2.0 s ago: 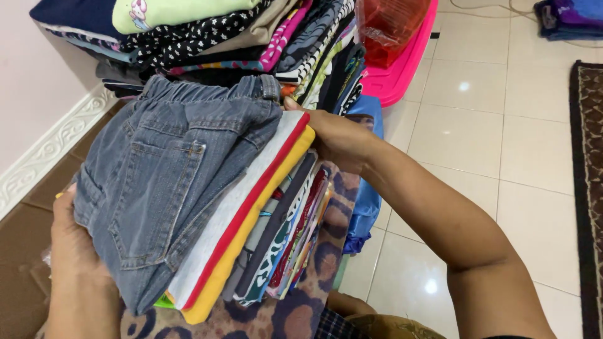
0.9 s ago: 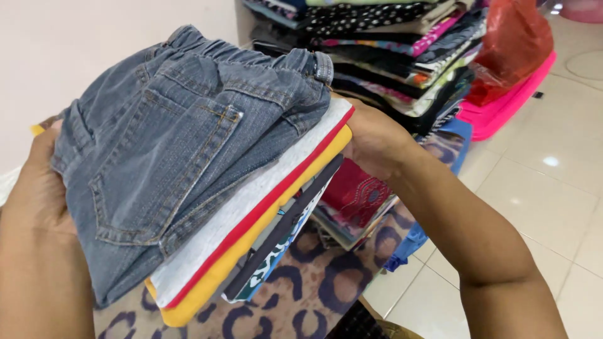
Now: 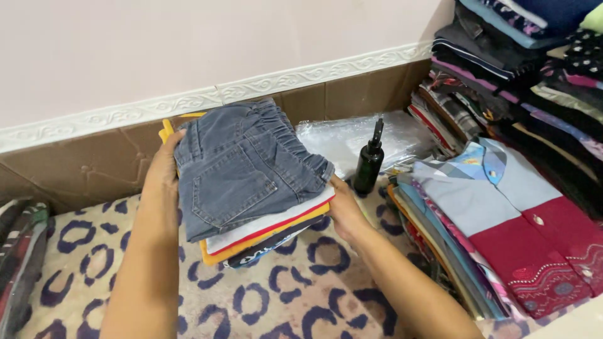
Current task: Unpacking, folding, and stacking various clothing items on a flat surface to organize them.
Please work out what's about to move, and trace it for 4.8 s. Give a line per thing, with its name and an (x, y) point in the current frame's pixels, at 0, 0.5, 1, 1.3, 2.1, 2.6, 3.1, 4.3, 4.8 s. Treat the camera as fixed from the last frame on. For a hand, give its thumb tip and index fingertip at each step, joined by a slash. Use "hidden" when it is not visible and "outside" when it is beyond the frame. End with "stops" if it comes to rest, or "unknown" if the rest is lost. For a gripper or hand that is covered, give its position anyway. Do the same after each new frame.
stack of folded clothes: (264, 231) (259, 226) (254, 229) (256, 223) (275, 254) (275, 254) (275, 254) (292, 273) (293, 272)
gray denim shorts: (247, 168) (252, 193) (249, 197) (249, 195) (268, 243) (268, 243) (268, 243) (282, 248) (288, 256)
red T-shirt with lettered stripe: (273, 222) (273, 249) (265, 253) (267, 250) (296, 303) (296, 303) (296, 303) (315, 308) (322, 318)
green tape dispenser: (347, 212) (347, 212) (347, 212) (347, 212) (339, 201) (306, 151) (281, 149) (288, 161) (288, 161)
left hand: (183, 132)/(193, 131) (203, 153)/(204, 150) (184, 200)/(216, 208) (207, 212)/(217, 208) (200, 257)/(224, 250) (206, 262)/(223, 259) (207, 258)/(226, 258) (225, 249)/(245, 248) (215, 217)/(239, 220)
right hand: (318, 186)/(311, 173) (313, 207)/(306, 198) (302, 177)/(289, 182) (295, 184)/(284, 189) (334, 220)/(352, 189) (298, 162)/(319, 147) (275, 165)/(297, 139) (323, 199)/(309, 205) (355, 255)/(345, 251)

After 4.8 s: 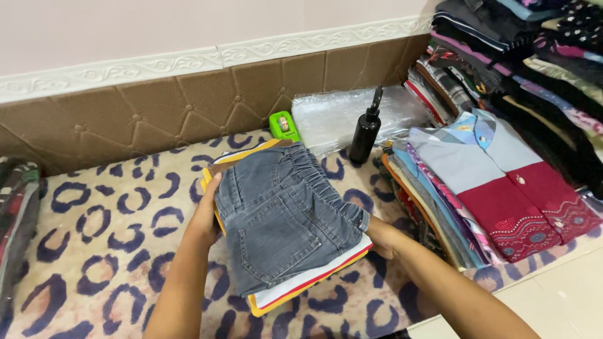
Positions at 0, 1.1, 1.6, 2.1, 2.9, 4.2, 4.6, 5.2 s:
stack of folded clothes: (287, 235) (370, 239) stops
gray denim shorts: (285, 217) (376, 221) (376, 224) (383, 223) stops
red T-shirt with lettered stripe: (316, 275) (401, 295) (404, 295) stops
gray and maroon buttoned shirt: (504, 184) (504, 184) (504, 184) (504, 184) (504, 184) (492, 185) (495, 180) (534, 161)
left hand: (214, 176)/(236, 182) (302, 173)/(307, 173) (294, 181)/(297, 175) (325, 191)/(301, 170) (453, 258)/(423, 188) (441, 146)/(423, 142) (467, 136)/(452, 132) (540, 112)/(532, 86)
right hand: (348, 217)/(338, 215) (482, 260)/(441, 238) (478, 285)/(481, 289) (393, 223)/(390, 184) (447, 180)/(448, 143) (506, 132)/(512, 131) (506, 131)/(514, 128) (582, 157)/(552, 140)

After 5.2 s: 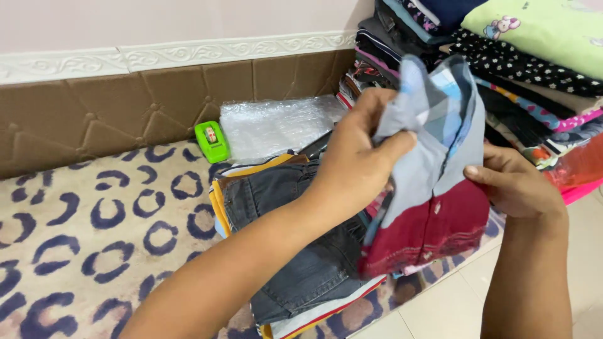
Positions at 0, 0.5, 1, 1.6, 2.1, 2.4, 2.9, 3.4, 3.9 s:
gray and maroon buttoned shirt: (429, 174) (303, 213) (283, 147) (302, 233) stops
left hand: (417, 132)/(410, 106) (235, 179)/(231, 163) (207, 143)/(198, 100) (247, 240)/(240, 195) (366, 299)/(355, 237) (363, 306)/(362, 250) (192, 225)/(177, 202) (218, 221)/(222, 204) (212, 227)/(215, 215)
right hand: (468, 169)/(448, 152) (338, 185)/(334, 151) (337, 128)/(322, 97) (350, 233)/(330, 205) (329, 198)/(327, 170) (348, 180)/(352, 148) (327, 228)/(322, 192) (319, 231)/(312, 195) (323, 124)/(327, 117)

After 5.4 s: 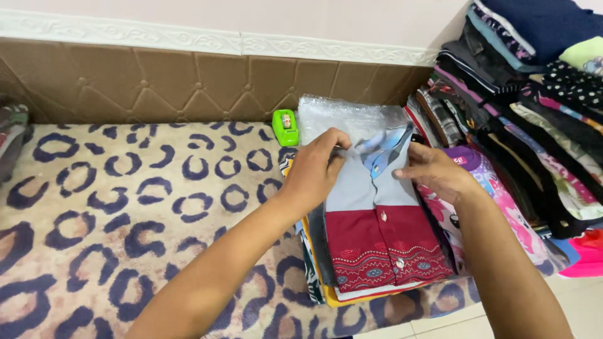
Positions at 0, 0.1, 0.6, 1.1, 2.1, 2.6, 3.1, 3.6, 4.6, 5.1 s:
gray and maroon buttoned shirt: (379, 212) (377, 212) (375, 218) (358, 193) (218, 182) stops
black spray bottle: (417, 140) (417, 140) (417, 140) (417, 140) (417, 140) (386, 151) (378, 133) (295, 89) (243, 228) (250, 134)
left hand: (343, 162)/(343, 149) (328, 159)/(323, 146) (326, 210)/(326, 213) (310, 180)/(308, 170) (198, 197)/(182, 164) (240, 202)/(222, 170) (238, 201)/(220, 169) (253, 176)/(222, 142) (130, 171)/(155, 158) (129, 168)/(158, 157)
right hand: (398, 175)/(392, 146) (397, 173)/(398, 145) (403, 192)/(402, 172) (395, 152)/(390, 141) (342, 119)/(337, 111) (393, 149)/(394, 138) (368, 137)/(372, 129) (303, 110)/(305, 90) (236, 191)/(243, 196) (266, 118)/(279, 101)

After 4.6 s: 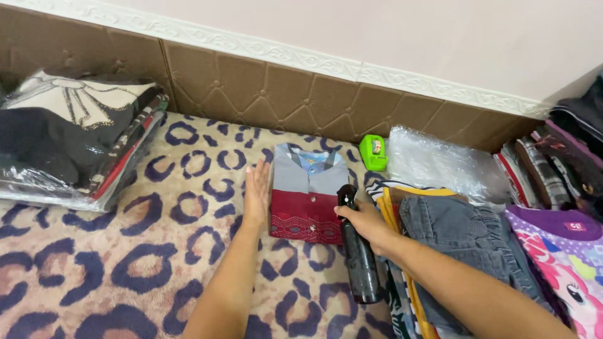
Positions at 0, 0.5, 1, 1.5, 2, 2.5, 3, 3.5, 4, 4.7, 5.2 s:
gray denim shorts: (462, 250) (462, 250) (462, 250) (462, 250) (495, 272) (482, 269) (454, 211) (340, 171) (317, 194) stops
black spray bottle: (358, 250) (382, 164) (389, 158) (394, 154) (394, 154) (394, 154) (394, 154) (394, 154) (394, 154) (394, 154) (385, 155)
left hand: (247, 171)/(262, 162) (250, 169)/(266, 162) (260, 171)/(269, 162) (416, 215)/(401, 208) (457, 211)/(451, 195) (431, 237)/(419, 226) (419, 183)/(426, 174) (291, 134)/(304, 133) (284, 191)/(274, 160) (272, 170)/(265, 161) (250, 166)/(265, 164)
right hand: (337, 209)/(340, 214) (380, 147)/(391, 133) (386, 147)/(406, 132) (457, 216)/(446, 203) (494, 224)/(480, 208) (503, 225)/(487, 191) (509, 202)/(467, 187) (368, 163)/(361, 153) (352, 198)/(354, 172) (395, 147)/(425, 125) (386, 146)/(411, 117)

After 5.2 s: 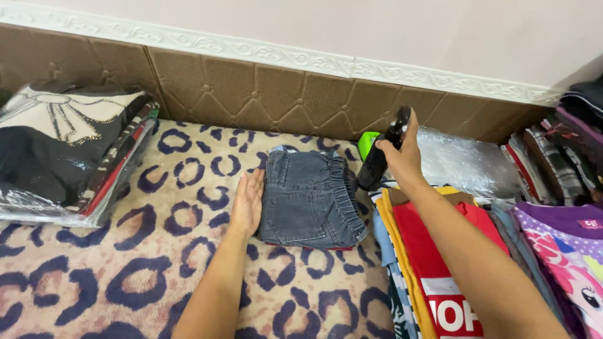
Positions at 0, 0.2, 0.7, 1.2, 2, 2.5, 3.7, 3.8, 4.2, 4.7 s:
red T-shirt with lettered stripe: (457, 268) (457, 268) (457, 268) (457, 268) (478, 276) (483, 276) (447, 203) (410, 184) (313, 193) (316, 193)
black spray bottle: (381, 155) (360, 198) (357, 211) (384, 159) (389, 153) stops
left hand: (242, 173)/(260, 169) (242, 173)/(260, 169) (241, 173)/(260, 168) (244, 173)/(261, 170) (423, 223)/(404, 204) (436, 228)/(432, 204) (376, 199)/(371, 176) (340, 175)/(339, 154) (285, 176)/(269, 158) (278, 193)/(278, 167)
right hand: (381, 145)/(407, 113) (363, 167)/(361, 160) (354, 188)/(362, 171) (381, 149)/(402, 127) (487, 227)/(460, 202) (493, 229)/(473, 204) (487, 187)/(482, 142) (449, 171)/(449, 128) (347, 173)/(358, 149) (351, 188)/(352, 160)

